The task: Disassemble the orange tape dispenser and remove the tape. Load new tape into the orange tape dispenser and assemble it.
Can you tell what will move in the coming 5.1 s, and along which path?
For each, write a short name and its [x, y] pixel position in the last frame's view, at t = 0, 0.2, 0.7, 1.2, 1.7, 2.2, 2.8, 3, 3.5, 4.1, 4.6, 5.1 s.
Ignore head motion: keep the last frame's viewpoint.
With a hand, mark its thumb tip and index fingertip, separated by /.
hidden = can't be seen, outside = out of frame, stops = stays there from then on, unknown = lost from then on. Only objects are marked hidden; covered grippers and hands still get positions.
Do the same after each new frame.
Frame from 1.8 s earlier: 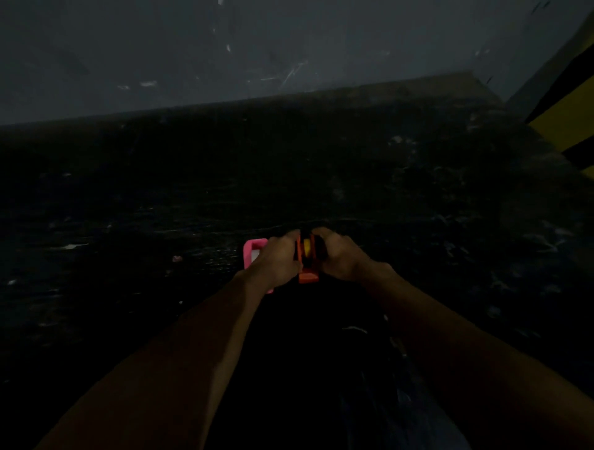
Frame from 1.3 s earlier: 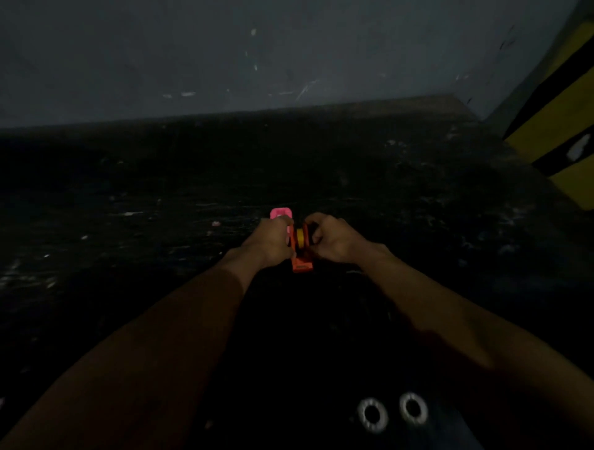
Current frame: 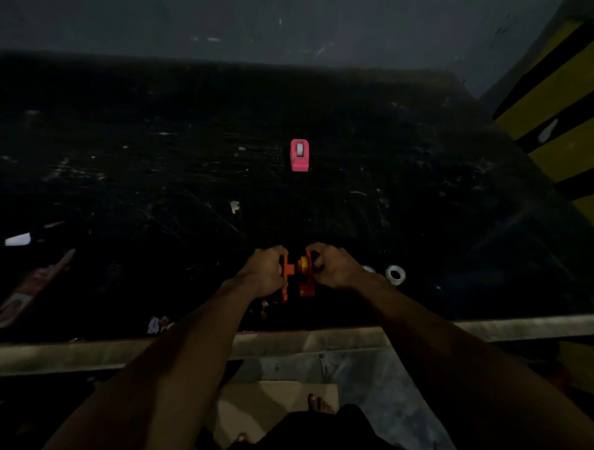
orange tape dispenser body: [309, 277] [310, 275] [307, 275] [310, 271] [311, 272] [309, 271] [346, 278] stops
orange dispenser side cover: [286, 276] [285, 272] [274, 276] [275, 281] stops
yellow tape roll: [303, 264] [305, 263] [304, 261] [304, 260] [305, 261] [290, 258] [324, 260] [336, 258] [346, 262] [377, 276] stops
white tape roll: [368, 270] [368, 270] [368, 270] [368, 270] [368, 270] [368, 270] [368, 270] [368, 276] [372, 268] [411, 257] [392, 244] [340, 230]
left hand: [286, 282]/[289, 254] [284, 277]/[287, 253] [268, 266]/[264, 239] [303, 262]/[297, 250] [305, 264]/[305, 257] [289, 262]/[285, 251] [325, 265]/[325, 250] [340, 263]/[339, 246] [355, 269]/[350, 248] [384, 279]/[378, 268] [366, 247]/[363, 243] [335, 230]/[336, 226]
right hand: [312, 273]/[304, 254] [313, 274]/[306, 253] [308, 273]/[304, 250] [302, 269]/[305, 245] [310, 271]/[310, 246] [312, 275]/[314, 245] [371, 288]/[370, 277] [378, 283]/[373, 265] [372, 276]/[367, 260] [409, 265]/[409, 257] [394, 257]/[389, 238] [347, 245]/[343, 212]

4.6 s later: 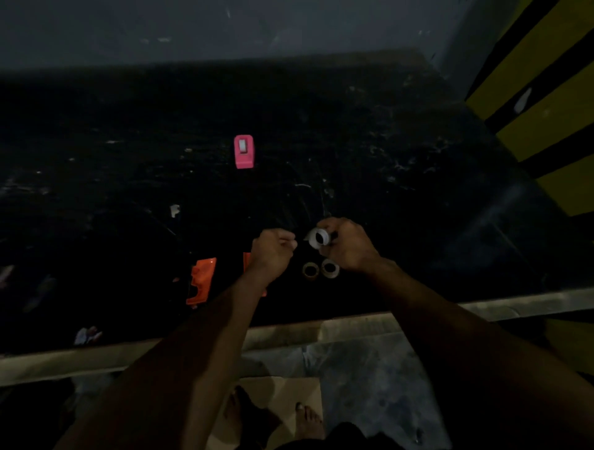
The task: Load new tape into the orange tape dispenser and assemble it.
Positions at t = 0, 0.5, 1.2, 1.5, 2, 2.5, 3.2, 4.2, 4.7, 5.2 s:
orange tape dispenser body: [249, 264] [249, 264] [246, 274] [246, 273] [250, 237] [247, 209] [230, 210] [231, 230] [247, 233] [244, 235]
orange dispenser side cover: [201, 281] [201, 281] [201, 281] [201, 281] [201, 281] [201, 281] [201, 281] [201, 281] [201, 287] [196, 245]
white tape roll: [319, 238] [258, 229] [222, 233] [222, 233] [226, 220] [224, 199] [222, 200] [237, 216] [250, 219] [247, 222]
left hand: [293, 243]/[294, 239] [250, 229]/[250, 225] [219, 226]/[220, 227] [220, 227]/[221, 227] [225, 213]/[226, 213] [224, 194]/[225, 192] [218, 195]/[224, 194] [231, 213]/[234, 205] [221, 282]/[198, 254] [211, 226]/[213, 228]
right hand: [322, 252]/[317, 232] [265, 244]/[263, 210] [261, 271]/[257, 251] [258, 270]/[254, 260] [256, 233]/[246, 225] [252, 204]/[255, 186] [238, 194]/[238, 181] [239, 239]/[243, 202] [253, 240]/[256, 206] [250, 243]/[250, 209]

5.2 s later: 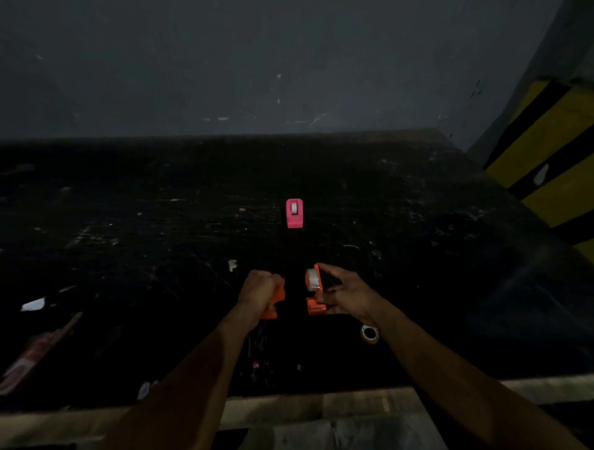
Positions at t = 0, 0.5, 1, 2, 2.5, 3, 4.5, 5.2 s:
orange tape dispenser body: [317, 292] [316, 298] [311, 297] [293, 288] [269, 287] [275, 298] [322, 198] [319, 197]
orange dispenser side cover: [275, 300] [283, 292] [289, 295] [282, 278] [260, 276] [266, 286] [316, 194] [316, 191]
white tape roll: [313, 279] [310, 283] [304, 279] [294, 266] [280, 267] [284, 281] [323, 203] [322, 201]
left hand: [281, 282]/[282, 284] [287, 279]/[291, 278] [293, 279]/[292, 272] [290, 290]/[295, 262] [274, 289]/[276, 257] [282, 302]/[278, 264] [318, 215]/[319, 199] [316, 210]/[321, 206]
right hand: [318, 300]/[315, 266] [315, 302]/[311, 267] [311, 300]/[307, 265] [300, 283]/[299, 252] [283, 284]/[284, 253] [286, 297]/[287, 269] [319, 211]/[320, 203] [316, 211]/[320, 199]

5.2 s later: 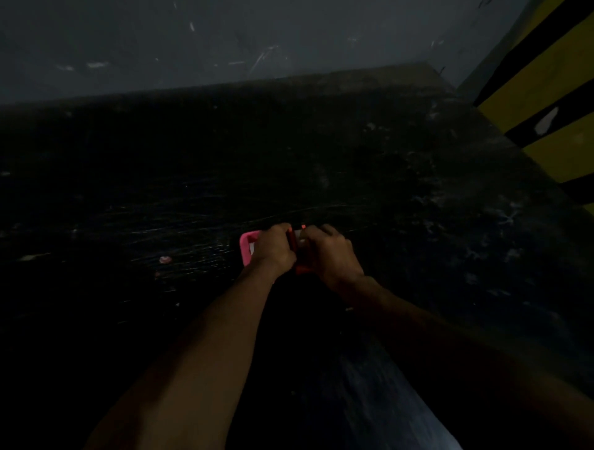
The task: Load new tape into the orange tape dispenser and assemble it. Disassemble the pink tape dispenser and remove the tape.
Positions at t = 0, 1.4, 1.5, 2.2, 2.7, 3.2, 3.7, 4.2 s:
orange tape dispenser body: [302, 255] [313, 249] [313, 244] [314, 241] [313, 237] [307, 243] stops
pink tape dispenser: [248, 248] [248, 248] [248, 248] [248, 248] [248, 248] [271, 269] [268, 258] [269, 259]
white tape roll: [301, 238] [309, 238] [310, 237] [312, 235] [310, 233] [306, 237] stops
white tape roll: [251, 248] [251, 248] [251, 248] [251, 248] [251, 248] [258, 249] [265, 251] [267, 251]
left hand: [293, 251]/[298, 238] [306, 248]/[301, 233] [305, 245]/[302, 232] [305, 247]/[304, 231] [306, 241]/[302, 232] [283, 241]/[277, 219] [250, 263]/[240, 233] [259, 264]/[249, 232]
right hand: [296, 266]/[298, 238] [317, 280]/[315, 264] [317, 279]/[314, 264] [318, 264]/[320, 252] [311, 259]/[317, 237] [330, 265]/[336, 226] [277, 265]/[280, 241] [263, 264]/[273, 238]

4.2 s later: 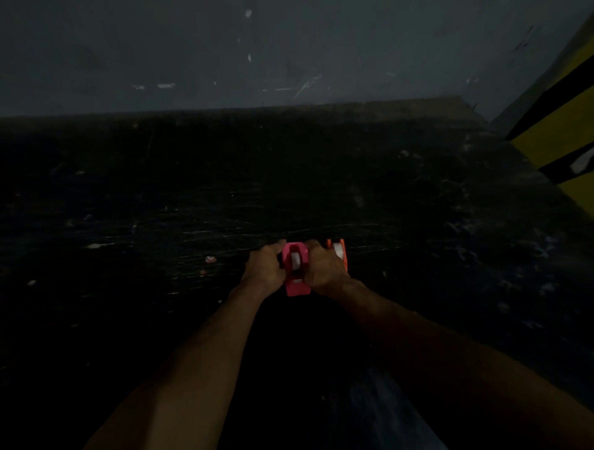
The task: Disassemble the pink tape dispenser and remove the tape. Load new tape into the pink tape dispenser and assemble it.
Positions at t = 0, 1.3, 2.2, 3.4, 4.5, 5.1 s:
pink tape dispenser: [296, 269] outside outside outside stops
white tape roll: [296, 262] outside outside outside outside outside
left hand: [289, 273]/[281, 242] outside outside outside outside outside
right hand: [293, 272]/[304, 249] outside outside outside outside outside

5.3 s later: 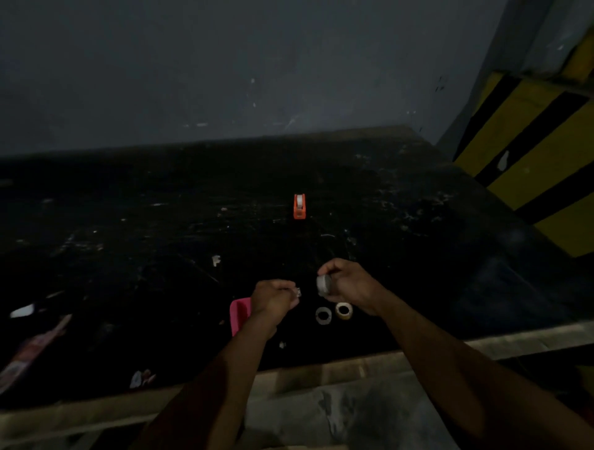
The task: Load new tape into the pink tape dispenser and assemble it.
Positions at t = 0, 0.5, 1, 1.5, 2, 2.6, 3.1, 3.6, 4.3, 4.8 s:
white tape roll: [324, 285] [241, 318] [206, 333] [209, 333] [232, 297] [241, 295] [244, 306] [246, 312] stops
small tape spindle: [297, 292] [226, 318] [195, 338] [200, 337] hidden hidden hidden hidden hidden hidden
left hand: [293, 295]/[297, 288] [228, 318]/[225, 316] [194, 339]/[192, 335] [198, 339]/[200, 327] [225, 300]/[225, 294] [233, 298]/[232, 293] [236, 310]/[234, 303] [235, 315]/[236, 307] [241, 307]/[230, 309] [236, 312]/[229, 312]
right hand: [324, 286]/[318, 277] [239, 325]/[234, 309] [204, 339]/[198, 321] [204, 335]/[205, 323] [235, 297]/[229, 290] [239, 295]/[238, 292] [248, 307]/[248, 301] [250, 311]/[253, 304] [249, 307]/[254, 309] [254, 307]/[254, 310]

